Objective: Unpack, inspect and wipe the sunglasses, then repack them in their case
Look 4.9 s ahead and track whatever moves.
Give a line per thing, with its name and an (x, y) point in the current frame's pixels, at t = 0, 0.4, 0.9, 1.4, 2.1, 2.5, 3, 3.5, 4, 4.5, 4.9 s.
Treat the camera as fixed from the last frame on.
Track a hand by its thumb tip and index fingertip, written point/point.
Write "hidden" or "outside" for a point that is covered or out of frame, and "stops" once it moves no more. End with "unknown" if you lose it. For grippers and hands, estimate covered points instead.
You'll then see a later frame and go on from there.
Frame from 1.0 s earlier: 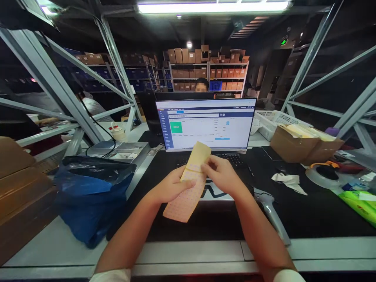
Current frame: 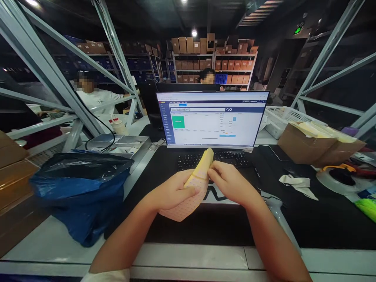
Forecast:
yellow bundle of sticker sheets: (191, 188) (193, 186) (196, 182) (201, 177) (197, 178) (196, 179) (158, 161) (154, 174) stops
silver sunglasses box: (217, 197) (217, 197) (217, 197) (217, 197) (217, 197) (217, 197) (217, 197) (217, 197) (209, 191) (223, 189) (201, 187)
small white sticker: hidden hidden hidden hidden hidden (212, 165) (223, 159) (226, 156) (231, 154) (240, 155) (236, 155)
left hand: (199, 189)/(205, 181) (201, 187)/(205, 176) (203, 183)/(206, 177) (204, 185)/(208, 185) (202, 183)/(206, 173) (203, 181)/(205, 171) (166, 153)/(161, 147) (168, 163)/(163, 153) (192, 203)/(189, 165) (227, 197)/(225, 179) (185, 198)/(192, 161)
right hand: (210, 169)/(213, 179) (210, 167)/(212, 175) (210, 164)/(212, 173) (210, 167)/(208, 170) (211, 164)/(211, 169) (213, 164)/(213, 169) (223, 159)/(224, 162) (226, 158)/(227, 160) (232, 153)/(233, 157) (241, 154)/(241, 158) (238, 155)/(238, 158)

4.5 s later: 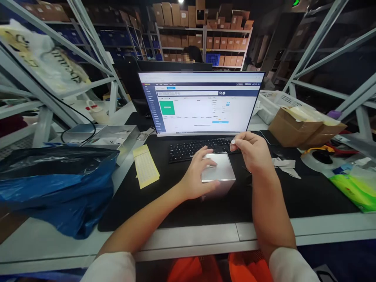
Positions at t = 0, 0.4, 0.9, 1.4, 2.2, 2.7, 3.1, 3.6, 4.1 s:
silver sunglasses box: (216, 175) (194, 176) (180, 188) (198, 175) (202, 182) (201, 181) stops
small white sticker: (233, 142) (230, 142) (228, 141) (246, 141) hidden hidden hidden hidden hidden
left hand: (220, 183)/(218, 166) (178, 187)/(184, 150) (170, 206)/(173, 174) (190, 197)/(180, 154) (193, 200)/(183, 162) stops
right hand: (234, 140)/(234, 144) (232, 141)/(231, 145) (230, 142)/(230, 146) (247, 142)/(246, 145) (212, 170)/(214, 174) (207, 177)/(215, 182) (212, 196)/(201, 174) (211, 193)/(204, 176) (210, 193)/(205, 174)

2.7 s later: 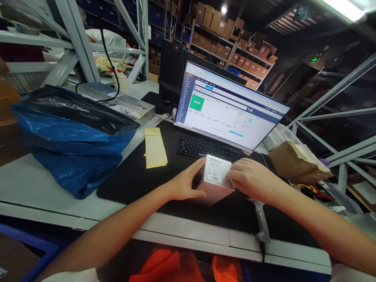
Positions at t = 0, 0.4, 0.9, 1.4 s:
right hand: (230, 178)/(235, 184) (229, 196)/(225, 173) (227, 194)/(229, 176) (227, 193)/(230, 175)

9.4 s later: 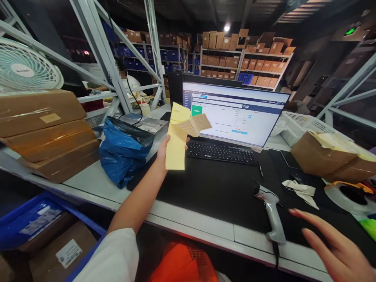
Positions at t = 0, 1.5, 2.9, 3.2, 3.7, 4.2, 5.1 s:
yellow bundle of sticker sheets: (179, 136) (188, 154) hidden (190, 160) (215, 186) (215, 187) (214, 182)
left hand: (172, 134)/(183, 131) (189, 156)/(190, 148) unknown
right hand: (302, 229)/(294, 213) (212, 216)/(204, 201) (289, 185)/(286, 181) (267, 182)/(263, 175) (241, 183)/(240, 169) (243, 179)/(239, 179) (241, 184)/(235, 182)

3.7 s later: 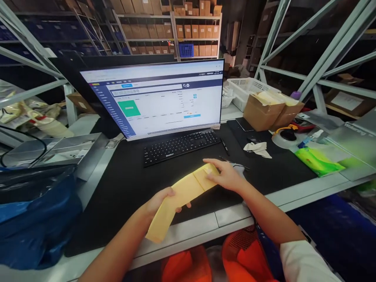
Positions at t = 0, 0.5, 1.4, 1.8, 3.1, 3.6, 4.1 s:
yellow bundle of sticker sheets: (181, 194) (182, 195) (179, 191) (180, 192) (120, 160) (111, 155) (120, 157)
left hand: (177, 193)/(190, 195) (177, 196)/(192, 194) (176, 195)/(189, 186) (177, 196)/(190, 187) (126, 154)/(121, 152) (107, 138)/(110, 144) (129, 152)/(119, 147)
right hand: (206, 176)/(202, 162) (207, 172)/(204, 172) (207, 177)/(200, 179) (207, 178)/(207, 185) (210, 171)/(205, 161) stops

